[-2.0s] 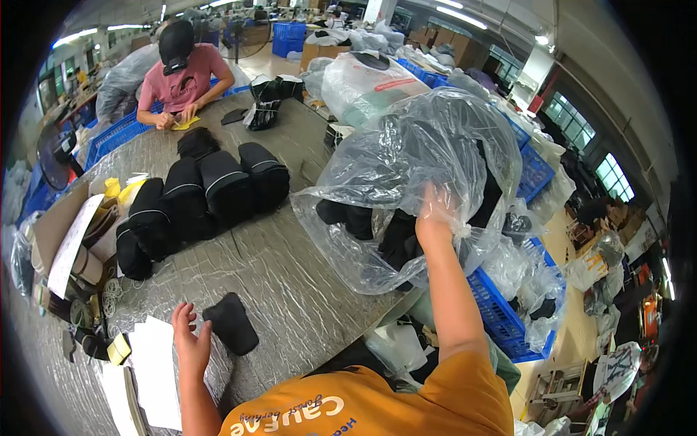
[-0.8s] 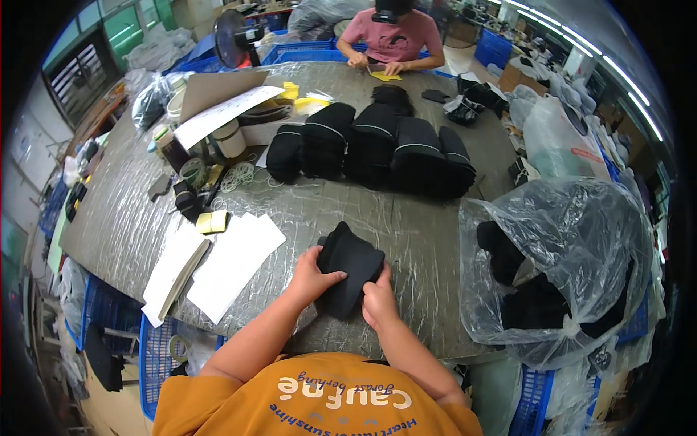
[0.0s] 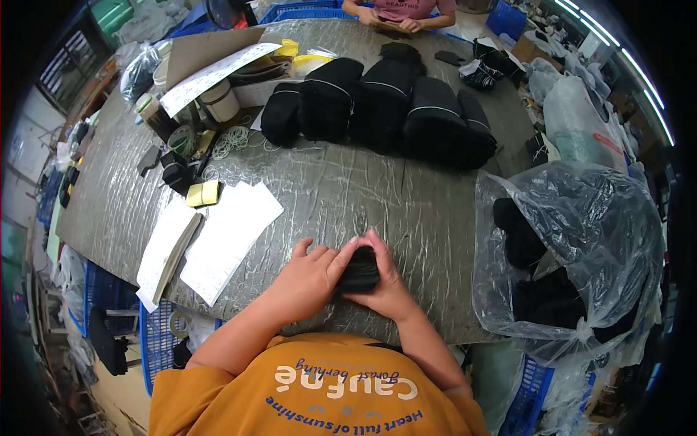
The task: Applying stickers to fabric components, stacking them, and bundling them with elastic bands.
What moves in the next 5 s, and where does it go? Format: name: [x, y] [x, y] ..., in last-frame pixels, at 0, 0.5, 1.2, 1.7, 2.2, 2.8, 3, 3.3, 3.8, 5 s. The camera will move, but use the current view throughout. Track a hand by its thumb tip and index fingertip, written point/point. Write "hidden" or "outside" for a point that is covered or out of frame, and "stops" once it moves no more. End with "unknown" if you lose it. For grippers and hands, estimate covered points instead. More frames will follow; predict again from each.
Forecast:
stack of black fabric pieces: [358, 271] [347, 263] [352, 245] [374, 260] [372, 275] [377, 275] [372, 263] stops
white sticker sheet: [236, 243] [236, 243] [236, 243] [236, 243] [236, 243] [242, 233] [247, 233] [275, 248] [313, 282] [316, 281]
left hand: [331, 288]/[350, 239] [338, 286]/[329, 233] [341, 255]/[332, 225] [373, 294]/[368, 223] [346, 253]/[337, 228] [254, 217]/[242, 205] [270, 220]/[265, 207] [298, 226]/[296, 213] [340, 250]/[339, 250] [334, 253]/[335, 253]
right hand: [347, 292]/[373, 231] [345, 289]/[370, 231] [360, 268]/[378, 237] [378, 279]/[390, 247] [373, 280]/[396, 244] [391, 277]/[412, 245] [390, 260]/[400, 249] [324, 256]/[332, 233] [340, 271]/[342, 259] [338, 274]/[339, 262]

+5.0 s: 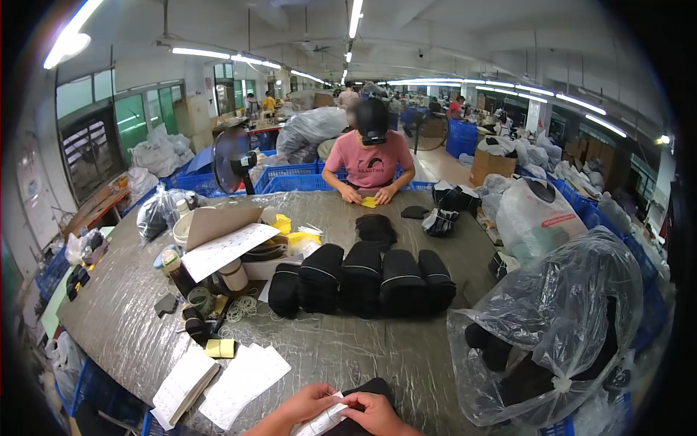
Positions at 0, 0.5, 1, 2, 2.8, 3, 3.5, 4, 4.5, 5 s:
white sticker sheet: [321, 420] [319, 422] [321, 424] [321, 429] [291, 435] [294, 428] stops
small white sticker: hidden hidden hidden [346, 412] [387, 390] [373, 401] [371, 402] [376, 402] [372, 404] [370, 400]
left hand: [335, 398]/[335, 398] [334, 396]/[334, 396] [335, 399]/[334, 399] [329, 392]/[329, 393] [343, 428]/[338, 422] [355, 435]/[350, 427] unknown
right hand: [340, 412]/[339, 403] [340, 412]/[339, 404] [343, 416]/[343, 410] [348, 415]/[346, 406] [396, 391]/[396, 387] [383, 398]/[382, 397] [380, 401]/[379, 400] [386, 401]/[385, 399] [382, 402]/[382, 401] [381, 402]/[387, 390]

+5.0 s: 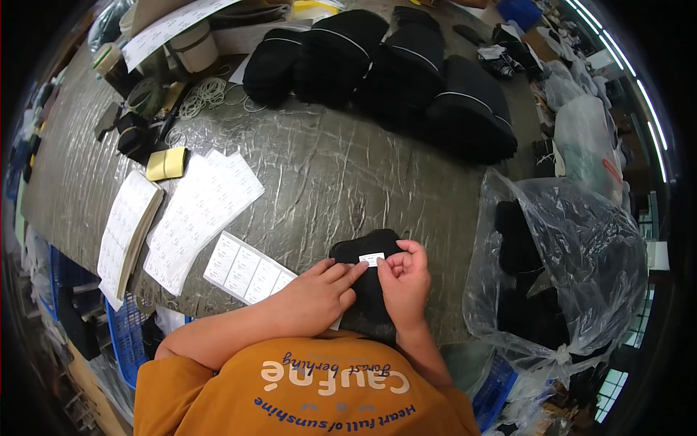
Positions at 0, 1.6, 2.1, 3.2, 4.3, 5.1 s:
white sticker sheet: [261, 277] [261, 277] [300, 280] [282, 302] [264, 278] [264, 278]
black fabric piece: [367, 275] [381, 266] [434, 248] stops
small white sticker: [371, 259] [386, 245] [433, 233] stops
small white sticker: hidden hidden hidden [381, 269] [380, 247] [368, 260]
left hand: [338, 313]/[339, 296] [347, 307]/[341, 295] [344, 268]/[335, 267] [332, 280]/[324, 278] [341, 309]/[341, 296] [345, 307]/[341, 296]
right hand: [380, 260]/[393, 246] [413, 237]/[417, 240] [358, 286]/[366, 271] [384, 278]/[391, 273] [389, 260]/[390, 255] [381, 254]/[379, 251]

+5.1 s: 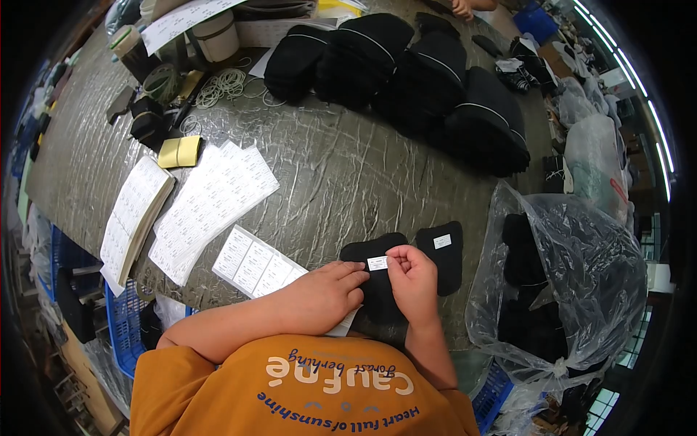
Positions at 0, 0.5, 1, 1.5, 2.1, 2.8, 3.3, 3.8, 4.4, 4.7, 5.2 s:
white sticker sheet: [271, 274] [271, 274] [271, 274] [271, 274] [298, 272] [319, 303] [318, 309] [324, 304] [320, 319] stops
black fabric piece: [377, 279] [377, 279] [377, 279] [386, 276] [441, 251] [441, 258] stops
small white sticker: [378, 263] [378, 260] [378, 259] [381, 255] [437, 246] stops
small white sticker: hidden hidden hidden hidden hidden [347, 286] [347, 292] [365, 286] [375, 262] stops
left hand: [351, 308]/[348, 297] [349, 306]/[350, 294] [349, 304]/[352, 288] [363, 290]/[361, 280] [359, 266]/[348, 264] [356, 271]/[350, 279] [354, 277]/[346, 283] [341, 264]/[333, 261] [344, 305]/[341, 294] stops
right hand: [390, 258]/[388, 255] [388, 256]/[396, 246] [396, 255]/[410, 240] [399, 250]/[408, 249] [427, 261]/[434, 250] [353, 292]/[365, 283] [355, 292]/[362, 285] [377, 287]/[383, 285] [384, 261]/[386, 260] stops

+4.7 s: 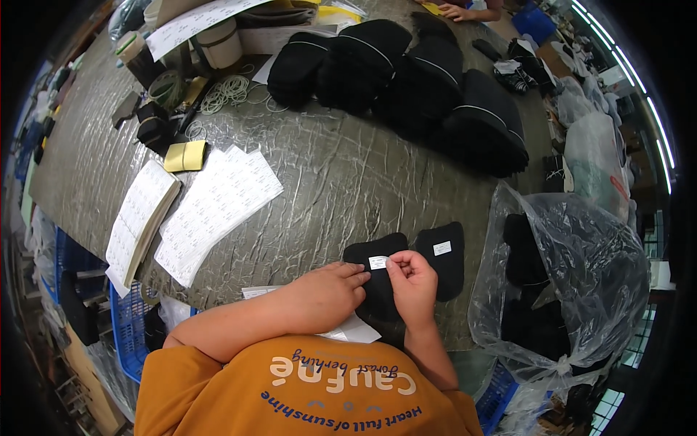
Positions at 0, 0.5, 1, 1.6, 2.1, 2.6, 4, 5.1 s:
white sticker sheet: [323, 318] [323, 318] [323, 318] [323, 318] [323, 318] [323, 318] [329, 302] [335, 323]
black fabric piece: [377, 279] [377, 279] [377, 279] [377, 279] [377, 279] [390, 277] [446, 261] [446, 261]
small white sticker: [379, 263] [377, 261] [374, 260] [378, 259] [377, 256] [384, 254] [447, 252] [447, 252]
small white sticker: hidden hidden hidden hidden hidden hidden [364, 288] [382, 259]
left hand: [348, 307]/[347, 296] [347, 307]/[348, 296] [349, 306]/[352, 293] [347, 305]/[349, 291] [361, 298]/[360, 286] [362, 290]/[358, 282] [351, 265]/[340, 267] unknown
right hand: [387, 263]/[389, 261] [385, 261]/[387, 260] [384, 263]/[388, 260] [384, 258]/[401, 248] [393, 254]/[406, 246] [403, 249]/[411, 252] [380, 290]/[385, 288] [391, 257]/[392, 256]

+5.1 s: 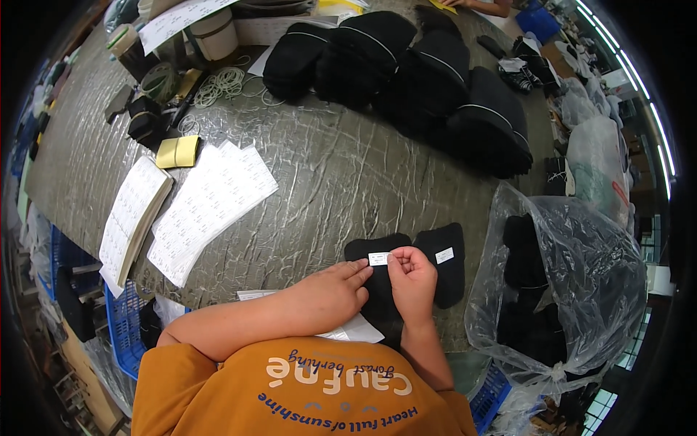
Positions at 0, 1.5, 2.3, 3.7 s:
white sticker sheet: [330, 324] [326, 315] [282, 230] [282, 230]
small white sticker: [379, 258] [377, 252] [377, 252] [395, 251]
right hand: [388, 257]/[389, 255] [395, 256]/[402, 255] [405, 257]/[413, 253] [404, 259]/[405, 253]

